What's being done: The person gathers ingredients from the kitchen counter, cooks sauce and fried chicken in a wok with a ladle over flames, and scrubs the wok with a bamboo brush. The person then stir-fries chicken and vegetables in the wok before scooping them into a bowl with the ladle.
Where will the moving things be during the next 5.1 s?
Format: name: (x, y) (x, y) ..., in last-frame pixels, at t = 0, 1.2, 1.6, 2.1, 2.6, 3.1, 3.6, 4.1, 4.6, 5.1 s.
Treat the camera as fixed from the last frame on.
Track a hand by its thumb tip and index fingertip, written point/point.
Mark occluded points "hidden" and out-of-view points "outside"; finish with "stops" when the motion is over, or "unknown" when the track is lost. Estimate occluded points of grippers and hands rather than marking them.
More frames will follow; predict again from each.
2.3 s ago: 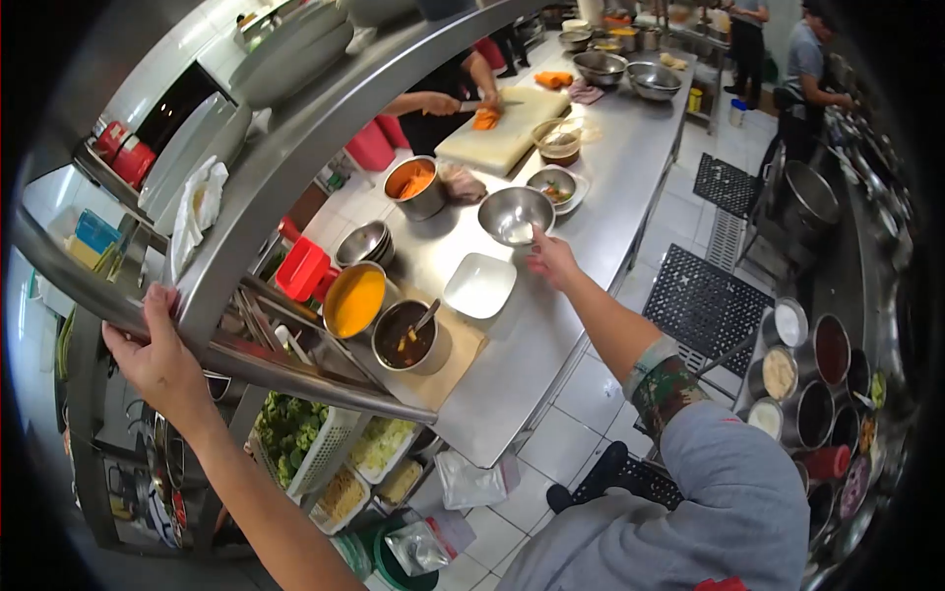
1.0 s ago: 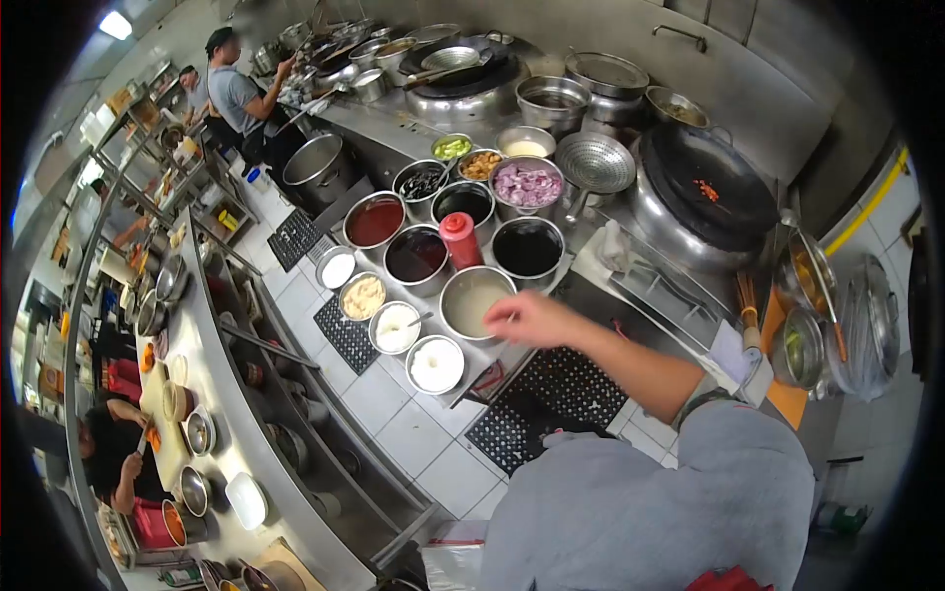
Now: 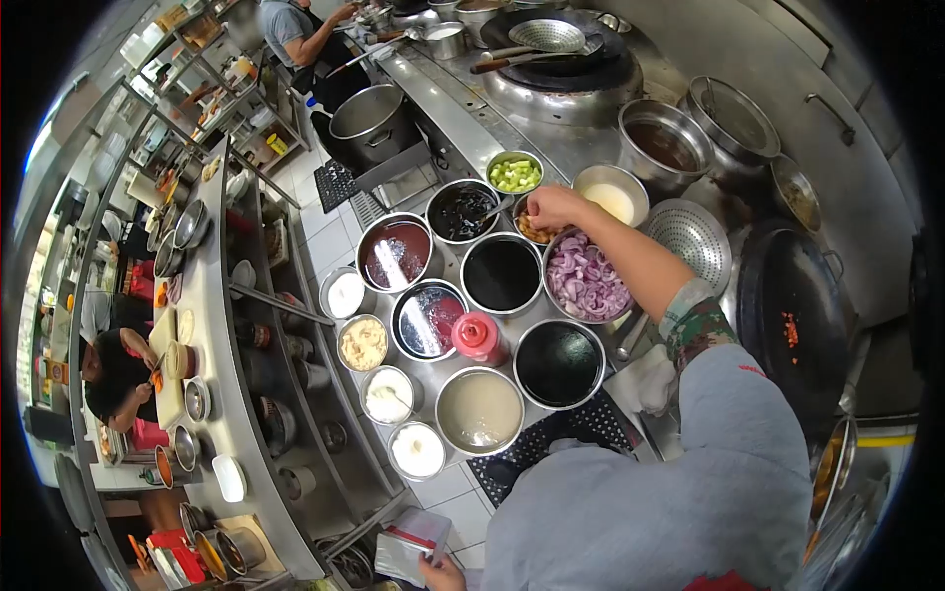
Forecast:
long steel ladle with wooden handle: (830, 480) (830, 480) (830, 480) (842, 448) (857, 400) (868, 323) (745, 198) (871, 361) (834, 419) hidden
pinch of golden garlic pieces: (537, 219) (605, 178) (792, 336) stops
left hand: (441, 555)/(419, 552) (442, 565)/(430, 563) (456, 519)/(449, 512) (483, 504)/(474, 498) unknown
right hand: (536, 226)/(538, 217) (608, 188)/(606, 183) (822, 328)/(826, 317) (808, 522)/(815, 518) unknown

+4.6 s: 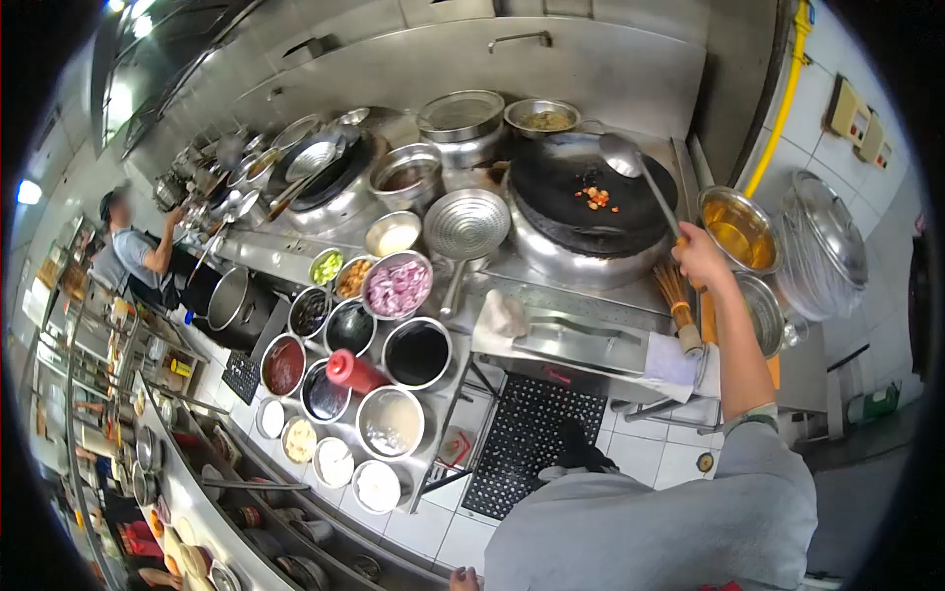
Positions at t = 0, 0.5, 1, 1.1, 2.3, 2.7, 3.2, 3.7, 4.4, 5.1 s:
long steel ladle with wooden handle: (654, 192) hidden hidden hidden (611, 222) (683, 236) (662, 209) (651, 181) (659, 172) (660, 165)
clear plastic tub of red sauce: (196, 559) (196, 559) (196, 559) (196, 559) (164, 516) (260, 376) (511, 170) (574, 150) (583, 143) (587, 136)
left hand: (464, 566)/(457, 566) (342, 567)/(335, 564) (215, 575)/(220, 574) (206, 576)/(211, 575) (162, 538)/(167, 539) (221, 405)/(233, 403) (470, 168)/(467, 180) (549, 137)/(539, 138) (560, 132)/(548, 131) (562, 129)/(549, 127)
right hand: (679, 249)/(682, 223) (675, 230)/(665, 230) (597, 242)/(589, 253) (572, 250)/(564, 258) (665, 247)/(656, 249) (704, 254)/(709, 261) (706, 274)/(706, 275) (680, 241)/(676, 245) (686, 228)/(681, 230) (684, 225)/(682, 228)

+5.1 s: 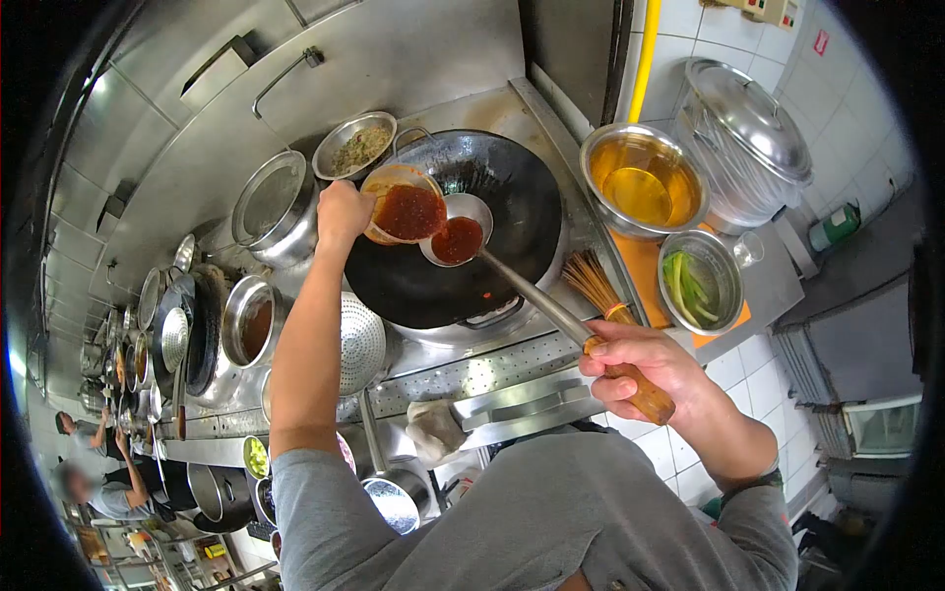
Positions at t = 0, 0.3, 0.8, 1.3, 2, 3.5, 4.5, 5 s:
long steel ladle with wooden handle: (534, 294) (533, 291) (526, 252) (520, 239) (523, 253) stops
clear plastic tub of red sauce: (402, 204) (398, 201) (372, 152) (335, 246) outside outside outside hidden
left hand: (369, 196)/(354, 201) (361, 196)/(350, 205) (327, 181)/(337, 184) (293, 298)/(306, 299) outside outside outside (547, 587)/(542, 586)
right hand: (602, 351)/(599, 347) (605, 346)/(601, 343) (581, 331)/(566, 299) (619, 295)/(593, 253) (503, 585)/(462, 582) unknown

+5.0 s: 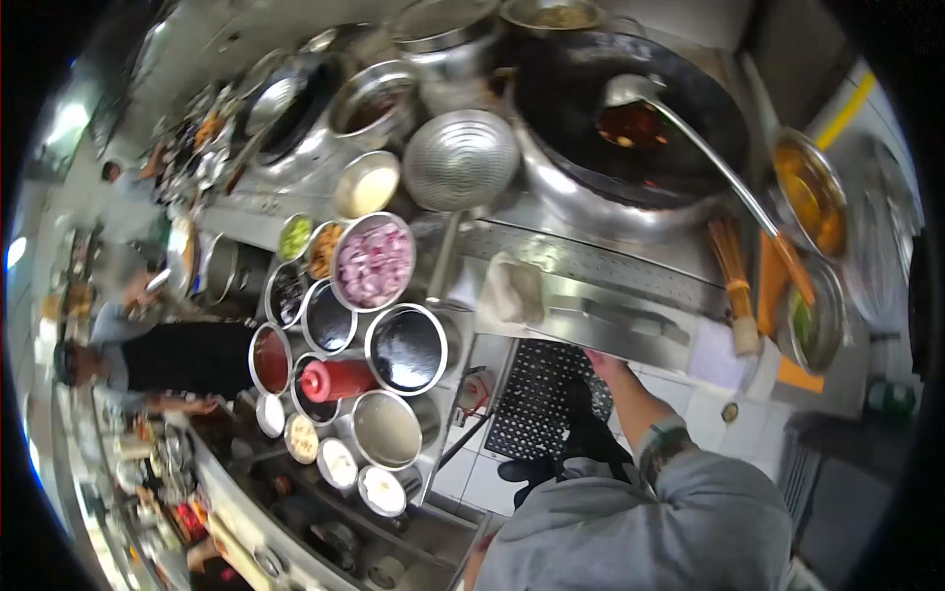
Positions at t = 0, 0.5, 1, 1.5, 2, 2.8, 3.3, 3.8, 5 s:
long steel ladle with wooden handle: (713, 160) (713, 160) (706, 150) (704, 146) (740, 143) (755, 157) (761, 181) (749, 202) (742, 155)
perforated steel strainer with handle: (461, 161) (461, 161) (461, 161) (461, 166) (455, 101) (416, 105) (458, 153) stops
fried chicken pieces: (178, 414) (178, 414) (178, 414) (468, 172) (451, 96) (652, 89) (652, 89) (658, 90) (637, 90)
left hand: (497, 529)/(491, 526) (518, 467)/(504, 452) (468, 345)/(451, 318) (468, 240)/(470, 244) (470, 270)/(466, 253) (447, 241)/(441, 229) (473, 250)/(459, 232) (687, 220)/(676, 204) (672, 219)/(659, 212)
right hand: (600, 336)/(598, 331) (583, 400)/(576, 380) (776, 244)/(781, 213) (766, 230)/(761, 195) (782, 252)/(776, 218) (787, 260)/(789, 231) (831, 319)/(827, 273) (828, 304)/(821, 260) (832, 237)/(817, 197)

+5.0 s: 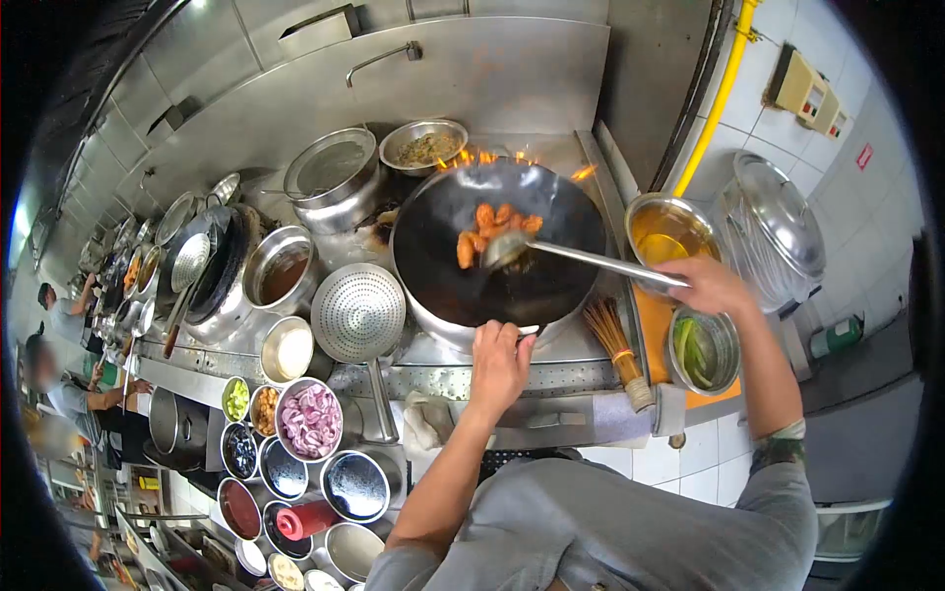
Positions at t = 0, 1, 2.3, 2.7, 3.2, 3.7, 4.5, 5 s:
long steel ladle with wooden handle: (591, 259) (597, 272) (725, 271) (621, 233) (598, 270) (593, 265) (594, 281) (645, 251)
large black wok: (499, 247) (498, 248) (501, 240) (501, 240) (501, 241) (498, 266) (498, 247) (507, 267)
folded off-white cloth: (425, 421) (425, 421) (430, 418) (429, 402) (505, 343) (500, 387) (492, 344) (531, 381)
fried chicken pieces: (493, 232) (488, 247) (500, 239) (500, 239) (495, 232) (483, 217) (480, 247) (489, 253)
left hand: (530, 345)/(519, 344) (526, 345)/(516, 338) (441, 425)/(426, 417) (427, 390)/(429, 381) (506, 322)/(518, 324) (501, 375)/(515, 374) (497, 337)/(505, 335) (542, 366)/(539, 352)
right hand: (681, 296)/(661, 271) (699, 310)/(680, 281) (747, 362)/(754, 332) (664, 317)/(667, 286) (687, 329)/(675, 297) (684, 332)/(668, 298) (679, 344)/(664, 310) (699, 318)/(683, 286)

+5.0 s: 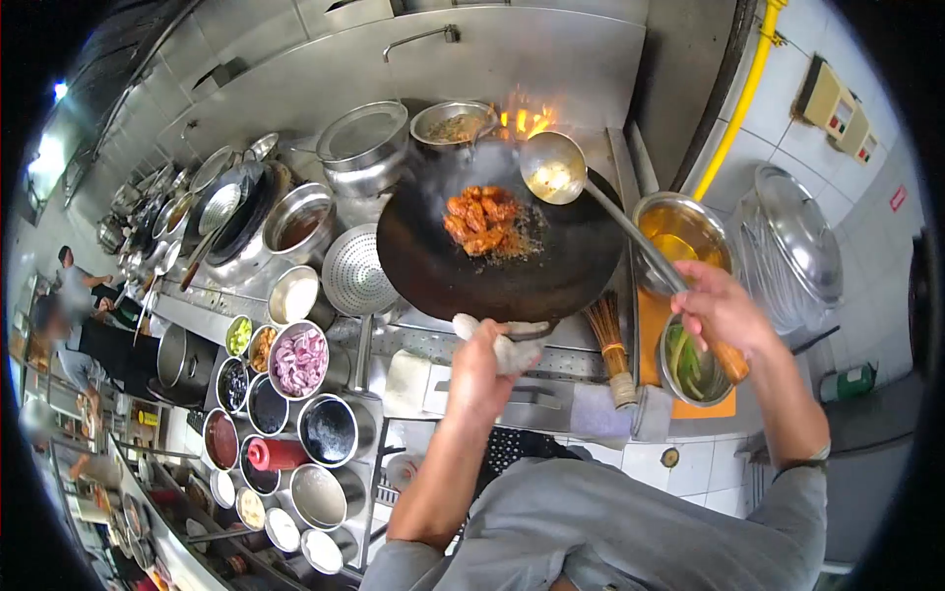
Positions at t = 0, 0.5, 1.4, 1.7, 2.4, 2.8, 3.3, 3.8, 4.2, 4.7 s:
long steel ladle with wooden handle: (628, 229) (545, 342) outside outside outside outside outside outside outside outside
large black wok: (499, 236) (453, 335) outside outside outside outside outside outside outside outside
folded off-white cloth: (502, 347) (430, 505) outside outside outside outside outside outside outside outside
fried chicken pieces: (483, 220) (439, 311) outside outside outside stops
left hand: (507, 328)/(509, 316) (421, 463)/(436, 452) outside outside outside outside outside outside outside outside
right hand: (678, 305)/(669, 273) (609, 359)/(595, 356) outside outside outside outside outside outside outside outside

